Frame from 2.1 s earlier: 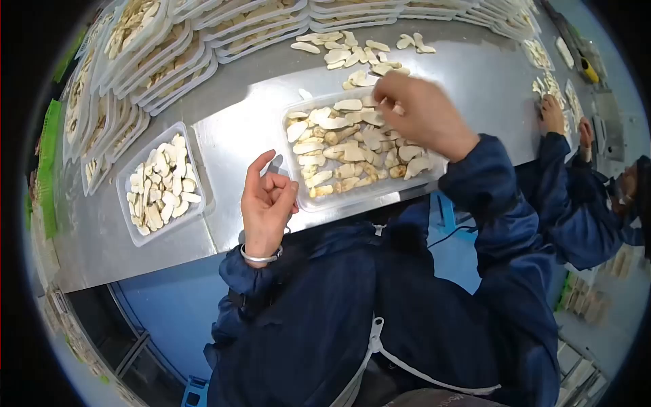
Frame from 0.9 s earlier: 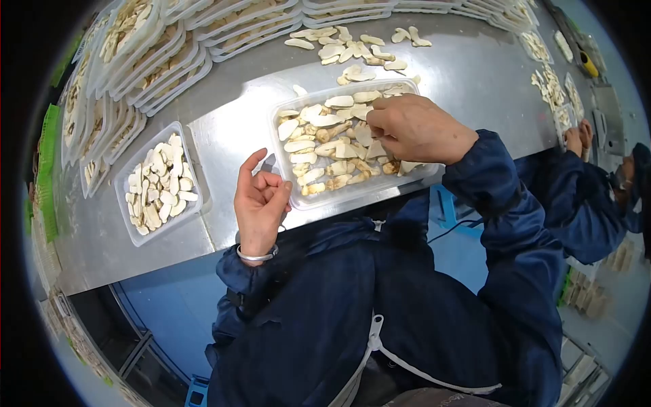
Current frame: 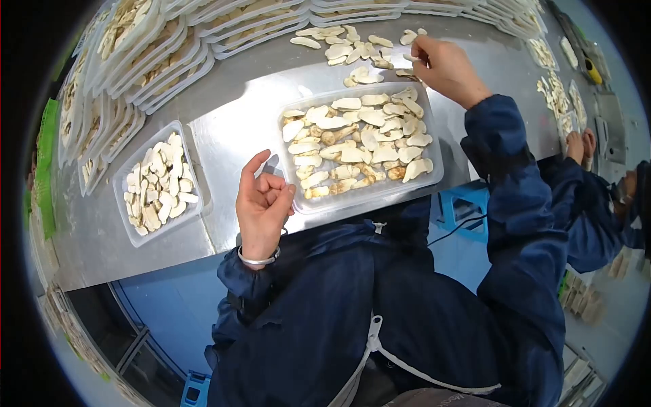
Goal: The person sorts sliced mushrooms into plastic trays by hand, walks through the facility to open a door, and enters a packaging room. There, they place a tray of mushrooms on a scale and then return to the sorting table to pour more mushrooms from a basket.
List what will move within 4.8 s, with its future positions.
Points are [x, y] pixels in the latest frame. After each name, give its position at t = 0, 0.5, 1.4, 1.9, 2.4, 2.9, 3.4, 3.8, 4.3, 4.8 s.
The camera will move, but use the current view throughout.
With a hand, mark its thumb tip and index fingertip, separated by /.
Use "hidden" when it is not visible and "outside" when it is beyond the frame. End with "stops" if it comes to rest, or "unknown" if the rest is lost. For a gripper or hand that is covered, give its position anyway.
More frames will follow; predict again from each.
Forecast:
pale mushroom slice: [411, 58] [376, 143] [369, 143] stops
small mushroom slice: hidden hidden hidden [378, 59] [391, 63] [410, 122] [407, 122] hidden hidden hidden
right hand: [420, 62]/[420, 57] [398, 141]/[396, 137] [419, 74]/[418, 67] [389, 61]/[389, 54] [397, 67]/[394, 57] [422, 126]/[421, 118] [420, 114]/[421, 109] [411, 122]/[412, 114] [411, 123]/[413, 117] [395, 174]/[395, 171]

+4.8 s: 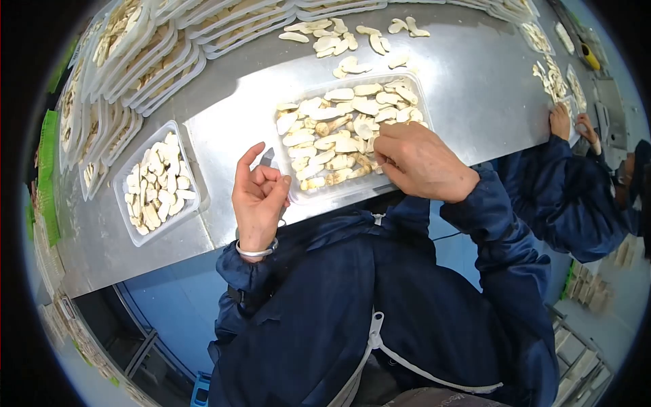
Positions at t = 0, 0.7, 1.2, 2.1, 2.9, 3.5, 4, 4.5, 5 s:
curved mushroom slice with brown edge: hidden hidden hidden [426, 85] [425, 86] [374, 129] [296, 182] [158, 232] [120, 234]
oval mushroom slice: [398, 61] [399, 62] [403, 68] [381, 127] hidden hidden hidden hidden hidden
left hand: [286, 179]/[265, 146] [279, 185]/[255, 152] [284, 180]/[262, 146] [285, 179]/[262, 146] [276, 184]/[253, 152] [274, 177]/[255, 149] [288, 181]/[285, 164] [148, 233]/[146, 227] [112, 236]/[112, 233]
right hand: [389, 159]/[389, 156] [408, 56]/[405, 52] [417, 66]/[415, 60] [389, 147]/[392, 143] [435, 85]/[440, 83] [383, 127]/[385, 132] [323, 162]/[326, 152] [440, 106]/[442, 108] [464, 100]/[460, 100]

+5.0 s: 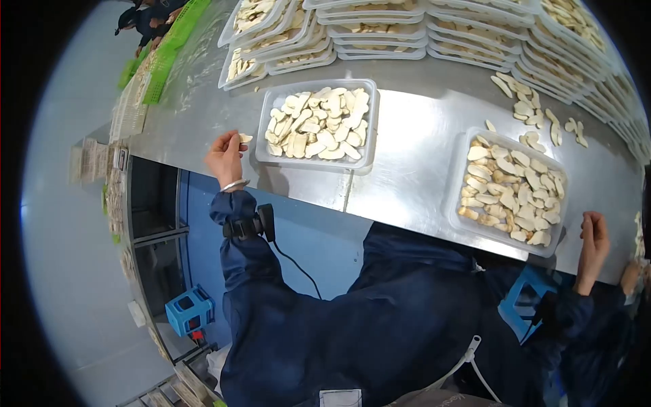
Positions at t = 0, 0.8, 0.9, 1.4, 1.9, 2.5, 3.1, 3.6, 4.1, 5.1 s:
long mushroom slice: hidden [586, 145] [586, 145] [572, 125] [585, 143] [543, 172] [476, 210] [476, 210] [469, 208] [469, 208]
long tapered mushroom slice: [501, 85] [501, 85] [501, 85] [501, 85] [501, 85] [501, 85] [501, 85] [501, 85] [501, 85] [511, 105]
left hand: [236, 134]/[236, 131] [400, 193]/[404, 187] [407, 193]/[410, 188] [411, 191]/[416, 186] [413, 191]/[417, 187] [413, 190]/[416, 185] [411, 192]/[415, 185] [460, 219]/[458, 208] [459, 159]/[460, 150] [504, 104]/[524, 98]
right hand: [586, 218]/[584, 216] [597, 168]/[593, 157] [591, 157]/[587, 144] [576, 132]/[574, 122] [586, 154]/[589, 148] [490, 224]/[491, 216] [501, 216]/[509, 197] [564, 240]/[567, 236] [587, 247]/[589, 243] [580, 151]/[569, 131]

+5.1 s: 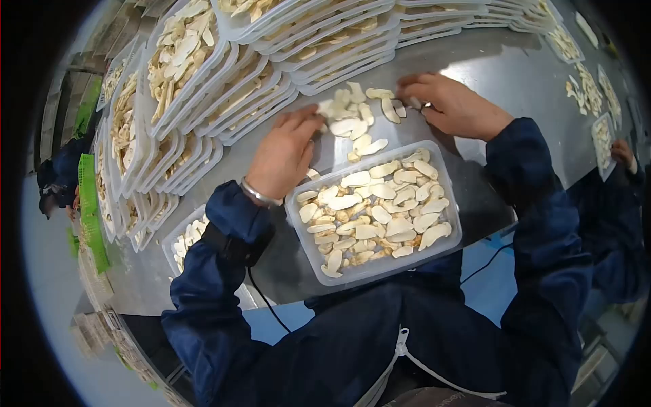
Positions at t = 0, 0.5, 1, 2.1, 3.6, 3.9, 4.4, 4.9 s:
flat mushroom slice: hidden hidden [408, 101] [401, 206] hidden hidden [403, 207] [403, 207]
long mushroom slice: hidden hidden hidden [427, 149] [354, 215] [340, 201] [359, 206] [359, 206]
long mushroom slice: hidden hidden hidden [390, 103] [390, 103] [390, 103] [391, 104] [412, 116]
long tapered mushroom slice: [321, 126] [321, 150] stops
left hand: [303, 142]/[319, 116] [294, 157]/[318, 131] [270, 260]/[270, 247] [275, 274]/[275, 266] stops
right hand: [431, 104]/[404, 93] [414, 96]/[397, 91] [418, 100]/[407, 95] [418, 211]/[419, 209] [363, 216]/[365, 211] [359, 216]/[359, 210] [404, 110]/[388, 101] [424, 114]/[419, 109]

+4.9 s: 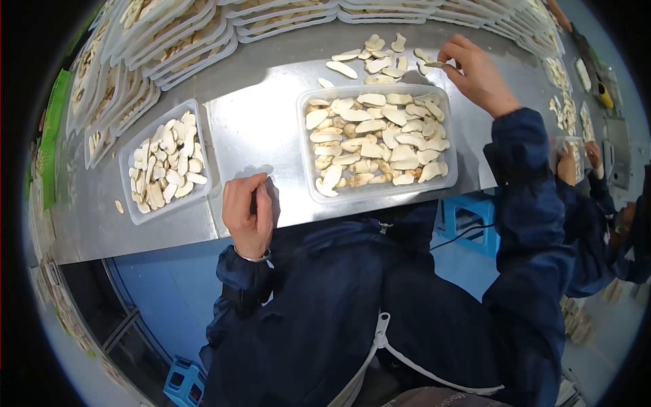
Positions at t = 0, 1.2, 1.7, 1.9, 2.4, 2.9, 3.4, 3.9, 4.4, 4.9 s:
long mushroom slice: [434, 64] [367, 125] stops
pale mushroom slice: [422, 55] [422, 55] [421, 53] [420, 51] [428, 47] [420, 101] [406, 167] stops
small mushroom slice: [422, 67] [422, 67] [422, 67] [422, 67] [422, 67] [422, 67] [422, 67] [433, 67] [379, 180] hidden
left hand: [260, 188]/[263, 177] [260, 188]/[264, 179] [260, 186]/[264, 176] [262, 186]/[265, 175] [261, 187]/[265, 176] [260, 187]/[265, 179] [262, 188]/[266, 178] [261, 185]/[265, 176] [262, 187]/[266, 179] [294, 103]/[306, 86]
right hand: [447, 64]/[444, 59] [394, 138]/[392, 136] [427, 56]/[434, 54] [424, 53]/[430, 50] [435, 46]/[437, 44] [374, 181]/[376, 176] [451, 63]/[442, 55] [440, 66]/[438, 61] [395, 180]/[389, 172] [455, 145]/[459, 144]

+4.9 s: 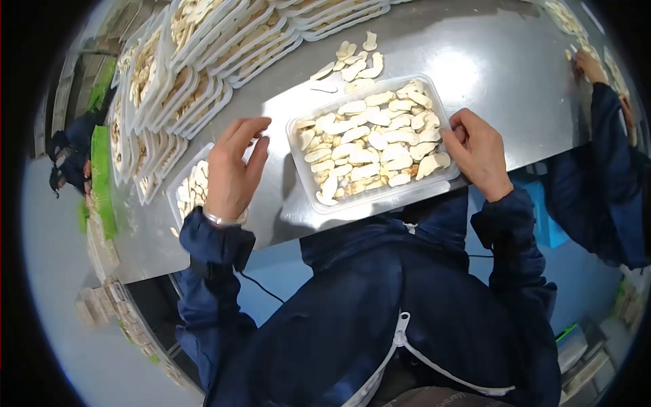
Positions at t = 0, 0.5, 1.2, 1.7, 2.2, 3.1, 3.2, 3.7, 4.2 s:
clear plastic tray of mushroom slices: [372, 142] [404, 145] stops
long tapered mushroom slice: [322, 86] [309, 91] [302, 131] [361, 158] [356, 163] stops
small pointed mushroom slice: [304, 108] [304, 108] [304, 108] [299, 109] [294, 110] [363, 170] [371, 178] stops
left hand: [263, 140]/[269, 123] [300, 92]/[308, 83] [297, 132]/[298, 128] [345, 164]/[349, 158] [292, 118]/[295, 108] [354, 178]/[358, 170] [367, 182]/[369, 175] [333, 143]/[334, 135] [315, 77]/[310, 72]
right hand: [446, 131]/[454, 129] [475, 129]/[482, 133] [479, 128]/[478, 122] [487, 116]/[481, 115] stops

